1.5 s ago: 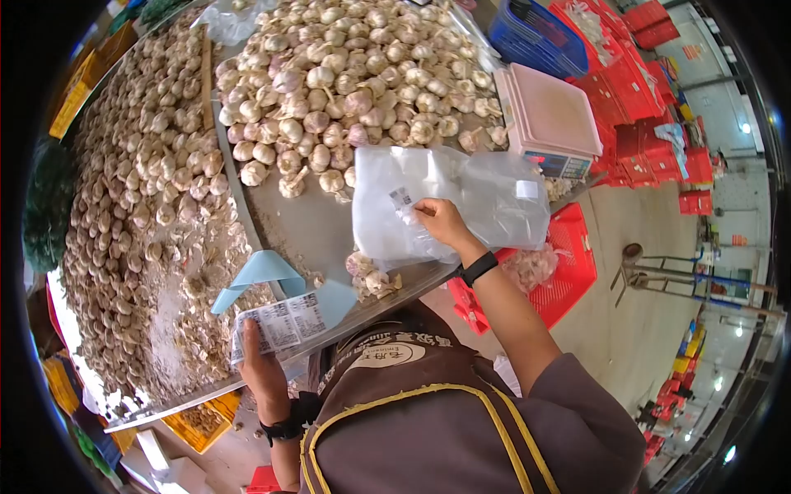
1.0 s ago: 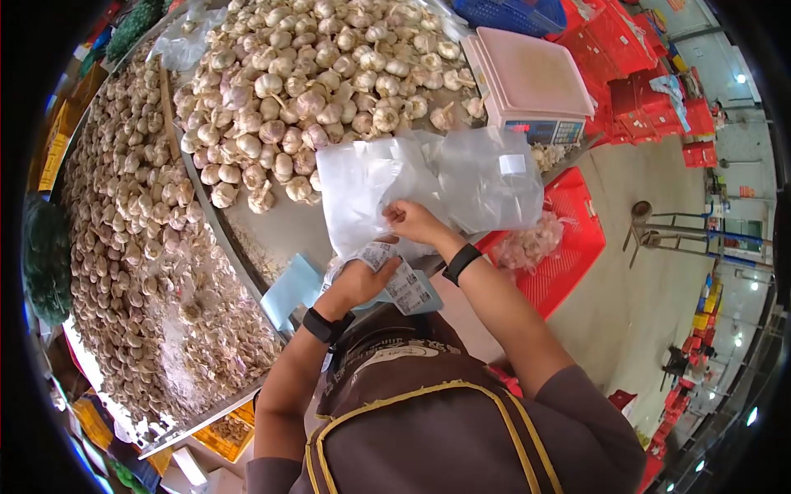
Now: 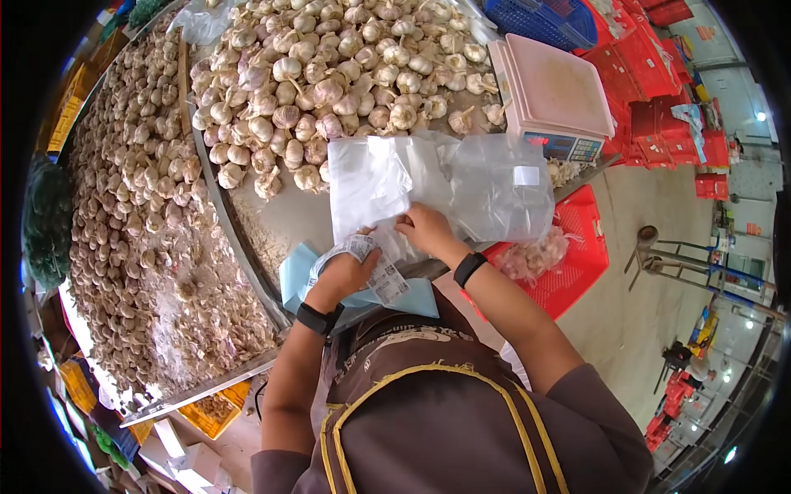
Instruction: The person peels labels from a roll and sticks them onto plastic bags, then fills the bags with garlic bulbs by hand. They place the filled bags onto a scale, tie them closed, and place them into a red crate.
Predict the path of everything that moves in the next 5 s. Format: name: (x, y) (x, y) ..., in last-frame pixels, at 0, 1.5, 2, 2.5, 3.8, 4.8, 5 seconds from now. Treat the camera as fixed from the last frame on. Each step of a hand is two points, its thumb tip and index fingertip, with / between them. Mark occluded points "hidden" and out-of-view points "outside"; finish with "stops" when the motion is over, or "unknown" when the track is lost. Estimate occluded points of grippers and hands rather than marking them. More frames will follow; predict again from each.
label strip with blue backing: (383, 277) (388, 268) (378, 257) (363, 267) (320, 272) (312, 315) (296, 290)
clear plastic bag: (381, 191) (389, 191) (493, 186) (493, 186) (493, 186) hidden hidden
clear plastic bag: hidden hidden (385, 190) (385, 190) (379, 191) (480, 190) (480, 190)
white printed label: hidden hidden hidden hidden hidden (329, 328) (325, 248)
left hand: (376, 252)/(377, 234) (377, 243)/(377, 226) (356, 235)/(357, 222) (366, 244)/(364, 221) (300, 259)/(308, 258) (274, 289)/(305, 283) (276, 303)/(290, 291)
right hand: (399, 228)/(403, 222) (416, 212)/(414, 210) (523, 189)/(522, 181) (375, 264)/(364, 254) (363, 221)/(371, 209) (338, 319)/(319, 302) (339, 272)/(331, 258)

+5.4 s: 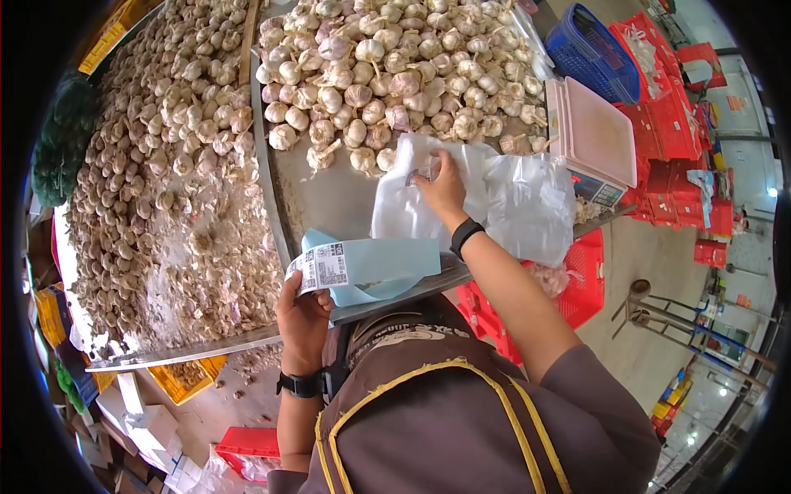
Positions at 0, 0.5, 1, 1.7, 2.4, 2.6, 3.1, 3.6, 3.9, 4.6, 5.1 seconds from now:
label strip with blue backing: (336, 264) (323, 282) (361, 288) (312, 307) (316, 309) (343, 296) (434, 257) (417, 260) (406, 263) (351, 279) (418, 270)
clear plastic bag: (428, 195) (430, 196) (531, 208) (531, 208) (531, 208) (531, 208) (531, 208) hidden hidden hidden hidden
clear plastic bag: hidden hidden (428, 195) (428, 195) (431, 195) (431, 193) (437, 191) (533, 207) stops
white printed label: hidden hidden hidden (406, 189) (425, 185) (447, 194) (508, 196) (556, 199) (556, 199) (556, 199) hidden
white printed label: hidden hidden hidden hidden hidden hidden hidden hidden hidden (360, 293) (531, 201)
left hand: (296, 274)/(310, 268) (275, 290)/(290, 281) (327, 286)/(337, 280) (268, 313)/(282, 301) (262, 304)/(279, 294) (295, 292)/(305, 286) (438, 250)/(440, 225) (410, 241)/(409, 229) (391, 245)/(391, 243) (332, 255)/(347, 253) (410, 255)/(412, 243)
right hand: (417, 177)/(427, 168) (429, 204)/(433, 200) (560, 217)/(559, 207) (424, 185)/(420, 178) (415, 203)/(422, 200) (441, 201)/(441, 200) (446, 209)/(444, 206) (599, 232)/(599, 230) (475, 204)/(475, 201) (375, 283)/(360, 259) (550, 214)/(545, 204)

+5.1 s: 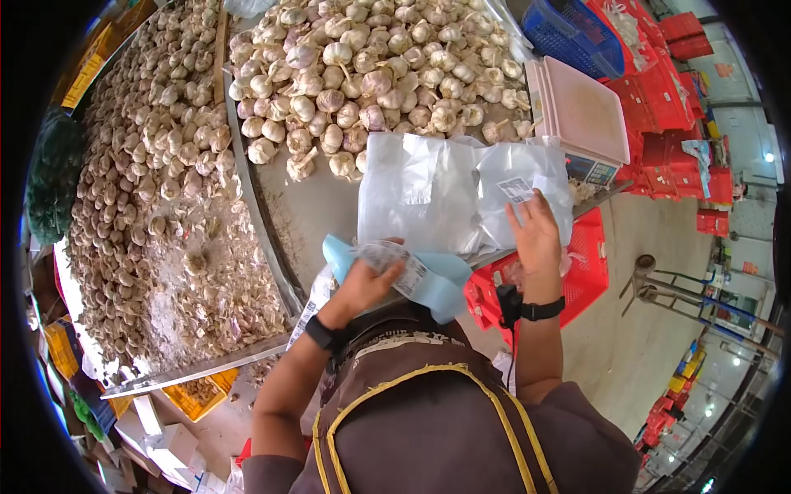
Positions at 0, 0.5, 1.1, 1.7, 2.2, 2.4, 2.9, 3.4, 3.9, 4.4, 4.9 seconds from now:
label strip with blue backing: (405, 272) (383, 208) (374, 251) (339, 276) (358, 280) (372, 281) (339, 258) (333, 262) (362, 262) (382, 292) (337, 271)
clear plastic bag: (418, 191) (418, 191) (418, 191) (411, 191) (524, 200) (524, 199) (524, 199) (524, 199) (524, 199) hidden hidden
clear plastic bag: hidden hidden hidden hidden (410, 191) (410, 191) (410, 191) (410, 191) (443, 177) (521, 198) (521, 198)
white printed label: (515, 189) (424, 186) (404, 173) (398, 179) (540, 188) (536, 189) (536, 189) (536, 189) hidden hidden hidden
white printed label: hidden hidden hidden hidden hidden hidden (395, 226) (401, 179) (474, 183) (538, 189) (538, 189)
left hand: (395, 257)/(397, 244) (364, 200)/(353, 182) (355, 243)/(357, 239) (317, 270)/(321, 266) (341, 272)/(343, 264) (362, 276)/(362, 266) (291, 272)/(305, 269) (285, 277)/(296, 278) (312, 267)/(327, 268) (354, 284)/(369, 277) (308, 287)/(324, 284)
right hand: (537, 201)/(531, 191) (437, 183)/(434, 176) (410, 173)/(413, 163) (391, 205)/(401, 200) (579, 212)/(581, 208) (416, 258)/(410, 218) (414, 218)/(408, 205) (407, 176)/(420, 168) (473, 182)/(468, 187) (405, 302)/(383, 272) (409, 240)/(398, 222)

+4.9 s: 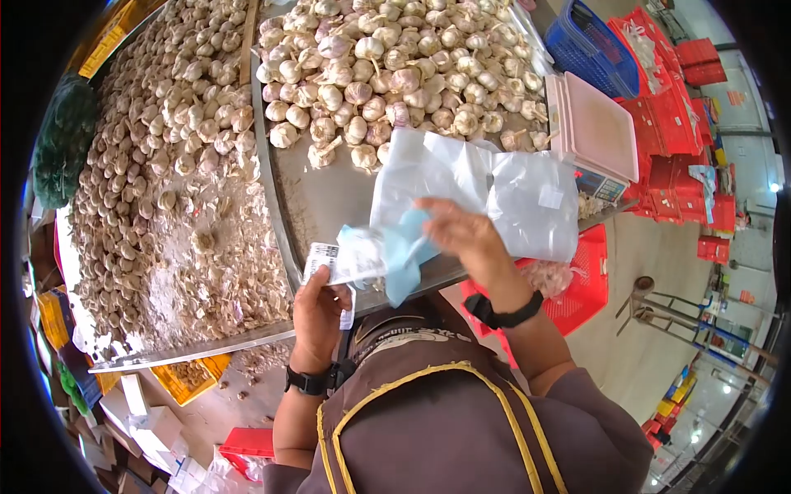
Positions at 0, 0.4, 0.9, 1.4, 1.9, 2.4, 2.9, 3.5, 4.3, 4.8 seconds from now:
label strip with blue backing: (356, 258) (351, 263) (329, 287) (370, 282) (332, 274) (324, 287) (345, 291) (355, 292) (330, 295) (327, 298)
clear plastic bag: (430, 185) (430, 185) (431, 192) (537, 207) (537, 207) (537, 207) (537, 207) hidden hidden hidden
clear plastic bag: hidden hidden hidden (433, 188) (433, 188) (433, 188) (442, 189) (535, 206) stops
white printed label: hidden (421, 173) (426, 179) (554, 204) (554, 204) (554, 204) (554, 204) hidden hidden hidden
white printed label: hidden hidden hidden hidden hidden (423, 174) (488, 185) (552, 200) stops
white printed label: hidden hidden hidden hidden hidden hidden hidden (357, 311) (419, 176) hidden
left hand: (325, 271)/(341, 270) (303, 268)/(316, 273) (276, 292)/(292, 297) (338, 280)/(352, 287) (297, 274)/(318, 266) (280, 277)/(295, 268) (301, 270)/(320, 266) (324, 261)/(360, 262) (284, 277)/(298, 274) (275, 278)/(290, 272)
right hand: (434, 231)/(424, 213) (427, 169)/(440, 160) (430, 194)/(433, 195) (457, 256)/(457, 220) (391, 274)/(380, 245) (429, 172)/(446, 165) (470, 187)/(468, 188) (375, 305)/(359, 273) (428, 166)/(442, 163) (420, 190)/(423, 189)

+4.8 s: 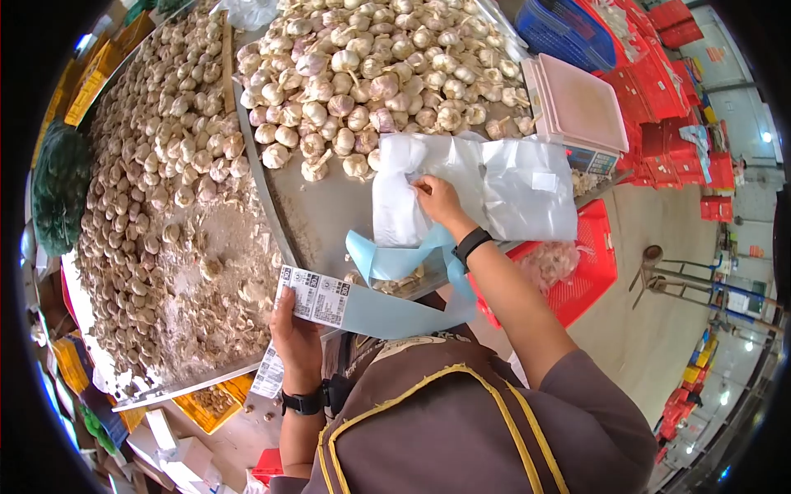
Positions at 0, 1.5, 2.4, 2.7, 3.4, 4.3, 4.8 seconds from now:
label strip with blue backing: (336, 304) (412, 242) (400, 247) (407, 241) (366, 235) (370, 247) (378, 250)
clear plastic bag: (423, 188) (548, 188) hidden hidden hidden hidden hidden
clear plastic bag: hidden (446, 170) (521, 172) (532, 186) (532, 186) (532, 186) hidden
clear plastic bag: hidden hidden (430, 183) (430, 183) (430, 183) (428, 188) (531, 188)
white printed label: hidden (424, 180) (522, 171) (555, 170) hidden hidden hidden
left hand: (284, 291)/(297, 284) (403, 231)/(396, 236) (390, 229)/(390, 234) (384, 221)/(392, 227) (336, 238)/(346, 242) (334, 241)/(344, 245) (344, 243)/(352, 252)
right hand: (414, 190)/(417, 189) (425, 204)/(427, 202) (534, 172)/(528, 177) (554, 188)/(551, 183) (441, 177)/(437, 169) (428, 192)/(431, 192) (538, 157)/(542, 150)

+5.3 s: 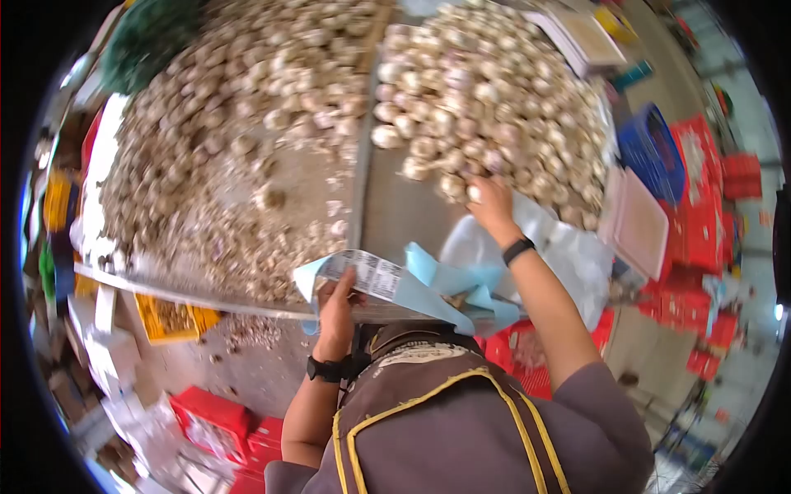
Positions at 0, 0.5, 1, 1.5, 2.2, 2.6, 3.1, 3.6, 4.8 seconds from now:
label strip with blue backing: (381, 278) (309, 302) (295, 289) (377, 302) (388, 256) (415, 261) (422, 262) (438, 274) (431, 251)
clear plastic bag: (484, 245) (484, 245) (484, 245) (484, 245) (484, 245) (505, 237) (579, 279) stops
white printed label: hidden hidden hidden (391, 322) (523, 220) (509, 231) hidden hidden (599, 271)
garlic bulb: (475, 193) (143, 253) hidden hidden hidden hidden hidden hidden hidden
left hand: (349, 269)/(359, 277) (287, 297)/(304, 298) (279, 287)/(294, 283) (341, 260)/(341, 264) (342, 249)/(339, 268) (377, 249)/(371, 274) (390, 237)/(384, 252) (400, 244)/(401, 253) (403, 243)/(402, 247)
right hand: (471, 203)/(474, 183) (153, 267)/(161, 211) (311, 296)/(291, 267) (408, 324)/(400, 318) (508, 216)/(520, 213) (485, 238)/(489, 240) (595, 303)/(586, 301) (593, 297)/(596, 294) (507, 219)/(506, 215)

